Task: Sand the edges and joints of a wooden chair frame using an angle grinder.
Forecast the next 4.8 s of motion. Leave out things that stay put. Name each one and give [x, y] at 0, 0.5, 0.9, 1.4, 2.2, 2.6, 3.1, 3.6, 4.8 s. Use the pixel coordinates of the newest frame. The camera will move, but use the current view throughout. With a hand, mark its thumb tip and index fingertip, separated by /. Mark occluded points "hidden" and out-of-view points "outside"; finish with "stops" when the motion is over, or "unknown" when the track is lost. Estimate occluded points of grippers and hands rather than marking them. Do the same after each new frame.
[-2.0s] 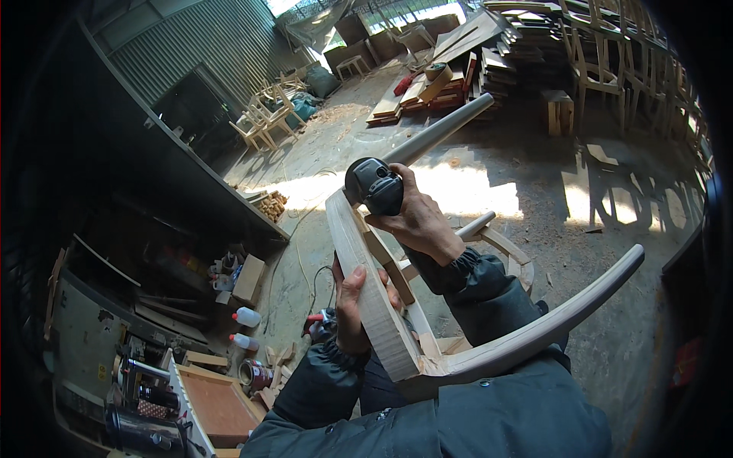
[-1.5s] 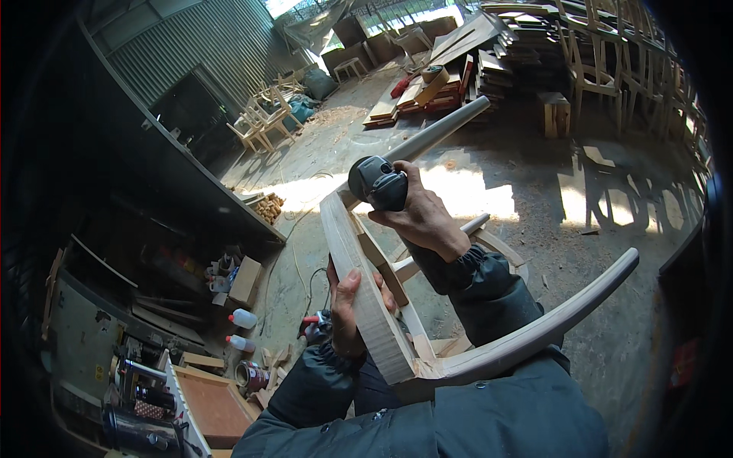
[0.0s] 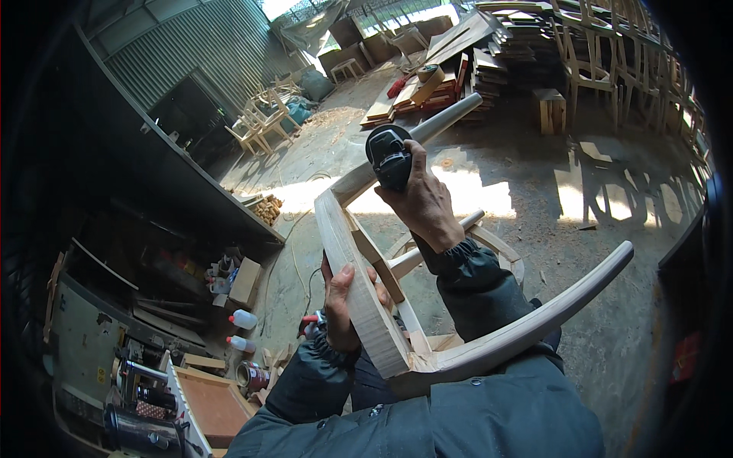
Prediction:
teal angle grinder with sanding disc: [392, 164] [364, 186] [368, 183] [372, 202] [390, 206] [377, 203] [468, 225] [540, 262] [595, 362]
left hand: [345, 268]/[351, 252] [345, 267]/[349, 252] [345, 267]/[341, 247] [345, 267]/[345, 249] [342, 265]/[356, 259] [342, 267]/[363, 267] [321, 252]/[339, 248] [320, 267]/[339, 253] [306, 213]/[326, 210]
right hand: [382, 186]/[411, 143] [354, 213]/[381, 162] [362, 210]/[385, 159] [363, 231]/[390, 180] [380, 233]/[404, 188] [372, 234]/[391, 178] [446, 241]/[482, 211] [525, 267]/[539, 260] [614, 332]/[631, 340]

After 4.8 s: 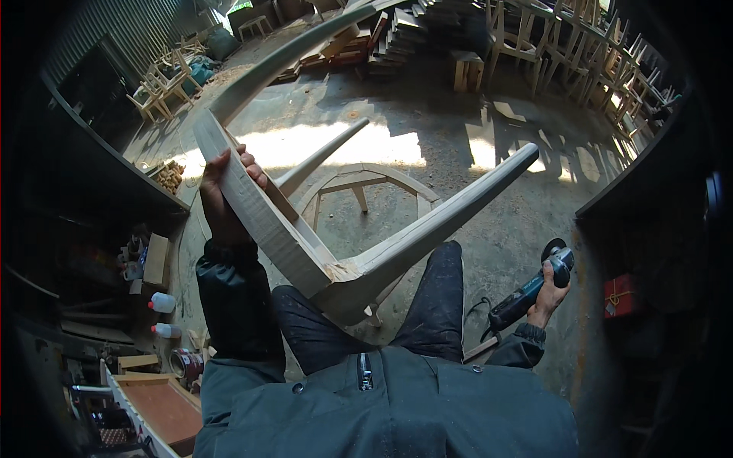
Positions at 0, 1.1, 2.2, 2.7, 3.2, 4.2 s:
unfinished wooden chair frame: [300, 250] [274, 252] [284, 243] [282, 243] [280, 247] [279, 249]
teal angle grinder with sanding disc: [531, 291] [543, 295] [376, 269] [389, 260] [395, 262] [390, 271]
left hand: [222, 150]/[242, 147] [228, 214]/[245, 187] [237, 208]/[252, 194] [242, 210]/[257, 206] [237, 210]/[256, 209] [233, 210]/[262, 213]
right hand: [547, 261]/[564, 269] [578, 261]/[572, 249] [374, 298]/[382, 242] [387, 289]/[395, 234] [392, 294]/[402, 238] [390, 300]/[398, 247]

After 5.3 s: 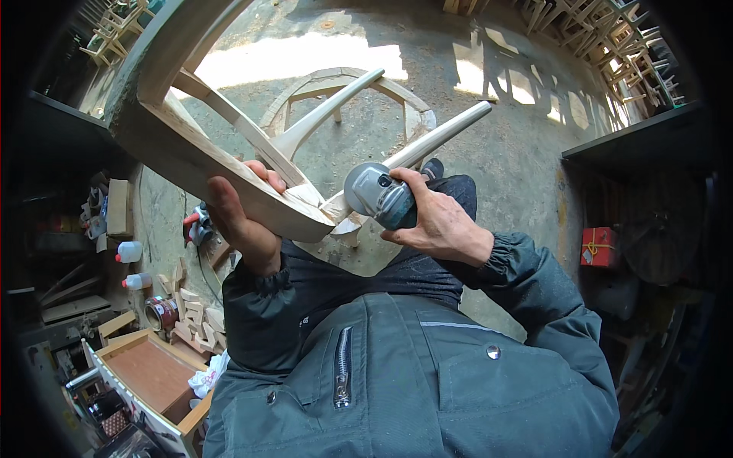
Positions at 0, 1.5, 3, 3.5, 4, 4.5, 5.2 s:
unfinished wooden chair frame: [258, 183] [251, 178] [248, 184] [241, 178] [216, 155] [254, 187] [253, 186]
teal angle grinder with sanding disc: [387, 199] [391, 204] [373, 203] [384, 198] [399, 197] [387, 206] [382, 198]
left hand: [206, 185]/[238, 158] [189, 176]/[233, 156] [209, 188]/[247, 166] [199, 184]/[246, 168] [236, 176]/[256, 165] [204, 165]/[256, 162] [210, 164]/[245, 159]
right hand: [391, 236]/[396, 175] [392, 240]/[401, 178] [376, 238]/[383, 176] [389, 233]/[394, 170] [404, 229]/[410, 170] [388, 240]/[396, 176] [384, 237]/[392, 169]

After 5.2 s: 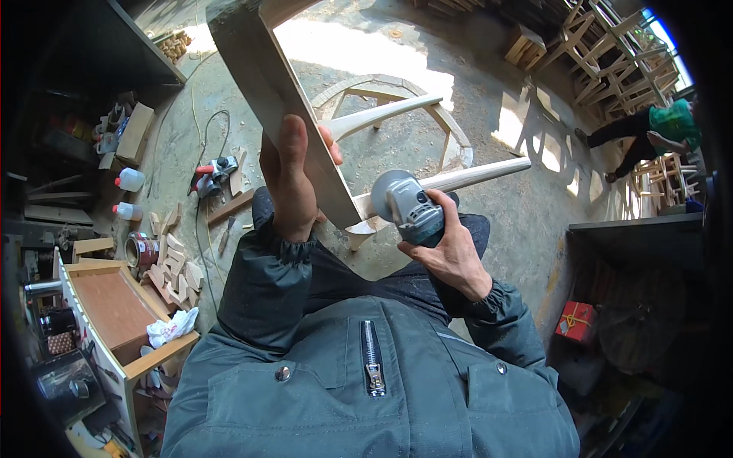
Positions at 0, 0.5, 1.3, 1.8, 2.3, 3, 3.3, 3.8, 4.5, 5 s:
unfinished wooden chair frame: [317, 157] [318, 158] [317, 155] [318, 154] [317, 153] [314, 148] [315, 149] [316, 147] [326, 142] [322, 169]
teal angle grinder with sanding disc: [415, 212] [424, 211] [406, 221] [414, 219] [428, 217] [420, 221] [402, 223] [414, 225] [494, 295] [502, 312]
left hand: [288, 117]/[314, 128] [289, 120]/[313, 129] [281, 114]/[316, 125] [280, 114]/[312, 122] [281, 112]/[310, 122] [272, 103]/[307, 114] [272, 104]/[309, 115] [273, 101]/[304, 110] [290, 80]/[305, 89] [265, 48]/[296, 71]
right hand: [405, 248]/[432, 189] [415, 242]/[446, 189] [396, 255]/[424, 198] [402, 253]/[433, 199] [413, 249]/[443, 199] [403, 253]/[438, 202] [392, 257]/[423, 203] [402, 256]/[434, 204] [522, 287]/[521, 270] [536, 308]/[531, 298]

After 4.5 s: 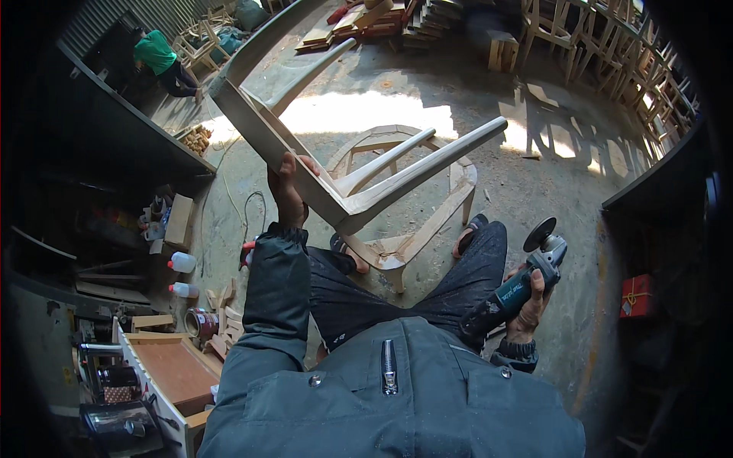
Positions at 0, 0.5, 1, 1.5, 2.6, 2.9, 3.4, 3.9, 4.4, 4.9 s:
unfinished wooden chair frame: [326, 197] [324, 217] [361, 220] [363, 210] [297, 214] [294, 208] [286, 184] [269, 165] [267, 163] [268, 156]
teal angle grinder with sanding disc: [515, 289] [535, 305] [536, 316] [533, 315] [529, 295] [467, 242] [435, 30] [326, 125] [302, 123] [370, 58]
left hand: [285, 158]/[300, 161] [258, 140]/[285, 150] [289, 155]/[317, 145] [363, 254]/[342, 208] [239, 183]/[280, 173] [243, 178]/[283, 171] [237, 156]/[272, 153] [238, 163]/[276, 162] [234, 153]/[271, 156] [222, 140]/[263, 135]
right hand: [537, 271]/[537, 258] [566, 290]/[562, 283] [569, 303]/[555, 297] [567, 303]/[552, 298] [551, 282]/[557, 261] [445, 278]/[484, 216] [432, 86]/outside [330, 165]/[334, 96] [308, 161]/[311, 96] [344, 94]/[396, 36]

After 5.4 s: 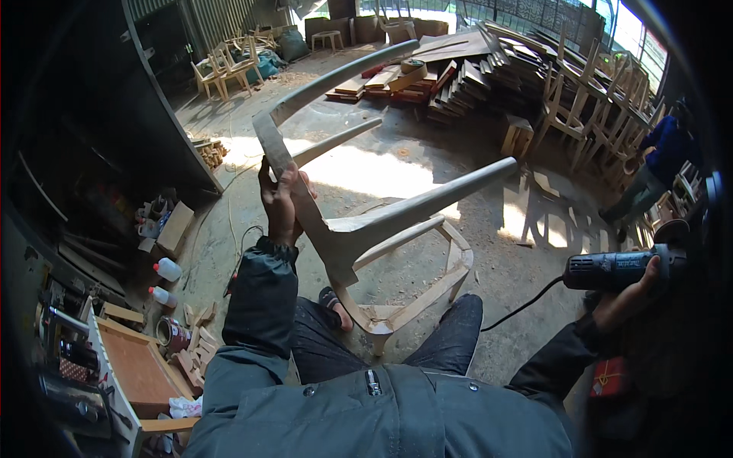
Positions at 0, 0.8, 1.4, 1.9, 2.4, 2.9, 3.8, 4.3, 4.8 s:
unfinished wooden chair frame: [332, 235] [324, 282] [317, 280] [314, 271] [311, 275] stops
teal angle grinder with sanding disc: [621, 268] [539, 320] [343, 186] [331, 175] [338, 173] [337, 177] [320, 171] [334, 168] [335, 169]
left hand: [292, 166]/[284, 152] [280, 207]/[294, 214] [286, 214]/[288, 200] [288, 215]/[285, 197] [286, 218]/[285, 201] [285, 221]/[285, 205] [283, 222]/[290, 209] stops
right hand: [658, 257]/[660, 253] [558, 299]/[569, 293] [332, 216]/[355, 163] [324, 208]/[339, 153] [333, 204]/[350, 150] [334, 207]/[348, 155] [316, 202]/[331, 147] [327, 200]/[343, 150] [330, 201]/[344, 151]

